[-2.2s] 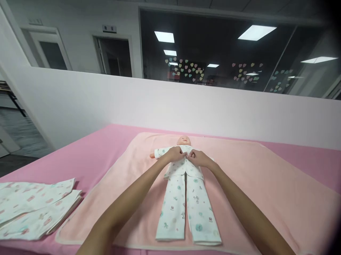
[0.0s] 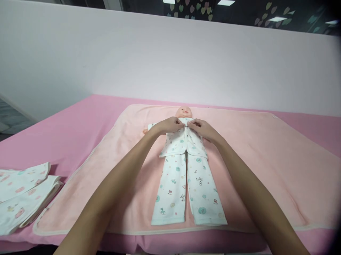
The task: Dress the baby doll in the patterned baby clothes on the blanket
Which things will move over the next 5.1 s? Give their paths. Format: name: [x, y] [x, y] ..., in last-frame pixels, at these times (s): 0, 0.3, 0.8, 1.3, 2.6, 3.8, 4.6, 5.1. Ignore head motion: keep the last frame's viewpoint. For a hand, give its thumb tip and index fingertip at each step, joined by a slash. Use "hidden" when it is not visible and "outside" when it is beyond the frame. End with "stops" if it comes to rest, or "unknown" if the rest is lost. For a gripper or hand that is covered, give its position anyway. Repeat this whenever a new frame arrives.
white baby shirt with green pattern: [184, 140] [185, 140] [185, 141] [185, 140] [184, 140] [158, 138] stops
white baby pants with green pattern: [188, 188] [188, 188] [188, 188] [188, 188] [188, 188] [188, 188] [188, 187] [189, 199]
left hand: [187, 131]/[179, 131] [186, 129]/[177, 128] [186, 128]/[181, 129] [188, 127]/[178, 127] [186, 119]/[182, 123] [136, 139]/[134, 142] [181, 154]/[173, 145] [181, 177]/[171, 159]
right hand: [187, 125]/[189, 129] [184, 126]/[188, 129] [185, 128]/[188, 129] [187, 126]/[190, 128] [188, 119]/[189, 121] [237, 152]/[239, 156] [193, 157]/[200, 150] [196, 181]/[201, 160]

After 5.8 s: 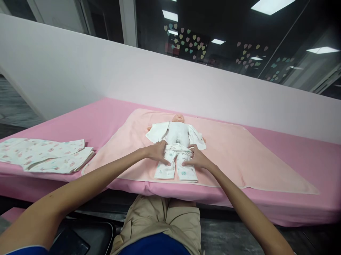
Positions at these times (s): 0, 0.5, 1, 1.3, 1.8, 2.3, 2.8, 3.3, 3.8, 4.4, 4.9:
white baby pants with green pattern: [177, 161] [176, 163] [176, 165] [176, 165] [175, 169] [185, 147] [189, 122] [201, 125] [202, 147] [200, 150] [187, 136]
left hand: [170, 165]/[167, 149] [171, 168]/[167, 151] [169, 169]/[166, 153] [168, 171]/[165, 157] [163, 170]/[164, 165] [180, 118]/[166, 116] [175, 81]/[173, 78] [192, 83]/[182, 81] [215, 90]/[197, 93] [206, 97]/[203, 93] [202, 86]/[196, 87]
right hand: [184, 166]/[188, 148] [183, 164]/[189, 159] [185, 169]/[188, 164] [183, 175]/[188, 164] [188, 175]/[192, 176] [209, 153]/[217, 137] [220, 95]/[225, 91] [226, 88]/[232, 83] [245, 101]/[217, 110] [214, 102]/[211, 100] [200, 93]/[201, 97]

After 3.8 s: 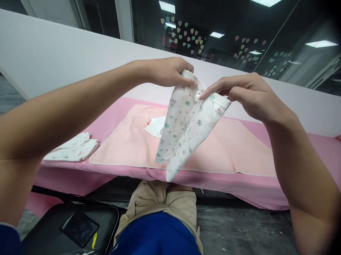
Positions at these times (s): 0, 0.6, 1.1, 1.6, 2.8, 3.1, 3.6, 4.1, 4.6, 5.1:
white baby shirt with green pattern: [156, 127] [156, 127] [156, 127] [156, 127] [156, 127] [156, 127] [156, 127] [156, 127] [156, 127] [169, 120]
white baby pants with green pattern: [188, 124] [188, 126] [181, 118] [179, 122] [174, 111] [154, 111] [93, 121] [79, 128] [82, 127] [82, 127]
left hand: [203, 84]/[189, 87] [195, 89]/[194, 87] [192, 80]/[188, 82] [188, 80]/[184, 82] [188, 72]/[180, 75] [153, 70]/[148, 75] unknown
right hand: [223, 92]/[202, 99] [199, 93]/[199, 92] [188, 86]/[191, 90] [182, 80]/[186, 87] [180, 94]/[181, 87] [156, 138]/[154, 133] [111, 132]/[117, 131] [110, 133]/[115, 134] [168, 120]/[168, 119] [165, 123]/[167, 118]

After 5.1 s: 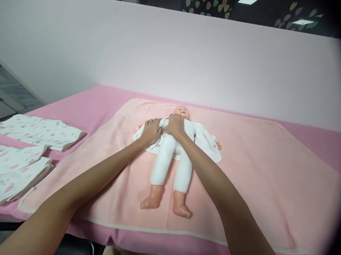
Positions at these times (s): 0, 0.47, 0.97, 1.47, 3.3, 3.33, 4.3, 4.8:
baby doll: [175, 137] [191, 139] [183, 140] [181, 132] [240, 140] [250, 143] [282, 158] [282, 158]
white baby shirt with green pattern: [156, 140] [168, 139] [159, 140] [199, 151] [178, 142] stops
left hand: [160, 128]/[162, 121] [158, 128]/[160, 125] [150, 115]/[140, 109] [202, 135]/[204, 131] [212, 131]/[205, 128] [218, 133]/[211, 129] [201, 144]/[200, 139] [148, 131]/[142, 133]
right hand: [165, 127]/[169, 120] [187, 122]/[191, 116] [178, 122]/[178, 117] [201, 135]/[199, 131] [261, 127]/[267, 134] [268, 127]/[276, 135] unknown

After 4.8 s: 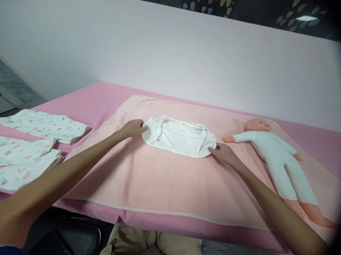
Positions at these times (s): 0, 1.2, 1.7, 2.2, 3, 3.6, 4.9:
white baby shirt with green pattern: [178, 137] [173, 147] [175, 145] [176, 153] [163, 224] hidden hidden
left hand: [150, 128]/[144, 129] [165, 130]/[165, 127] [176, 123]/[173, 122] [173, 117]/[164, 119] [178, 54]/[152, 80] unknown
right hand: [209, 147]/[215, 151] [198, 154]/[196, 149] [189, 126]/[194, 130] [202, 126]/[208, 130] unknown

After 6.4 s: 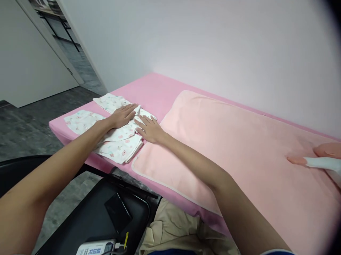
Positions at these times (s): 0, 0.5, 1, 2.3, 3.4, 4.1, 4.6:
white baby shirt with green pattern: [135, 116] [129, 107] stops
white baby shirt with pink pattern: [118, 143] [111, 137] [117, 139] [268, 171] [235, 147] [237, 150] [243, 147]
left hand: [141, 118]/[139, 117] [99, 113]/[77, 106] [125, 109]/[96, 91] [232, 126]/[218, 121] [228, 124]/[219, 122] [238, 134]/[230, 132] [220, 123]/[217, 122]
right hand: [135, 129]/[134, 120] [168, 189]/[157, 173] outside [299, 151]/[309, 161] [243, 156]/[243, 158] [228, 161]/[236, 167] [210, 143]/[216, 147]

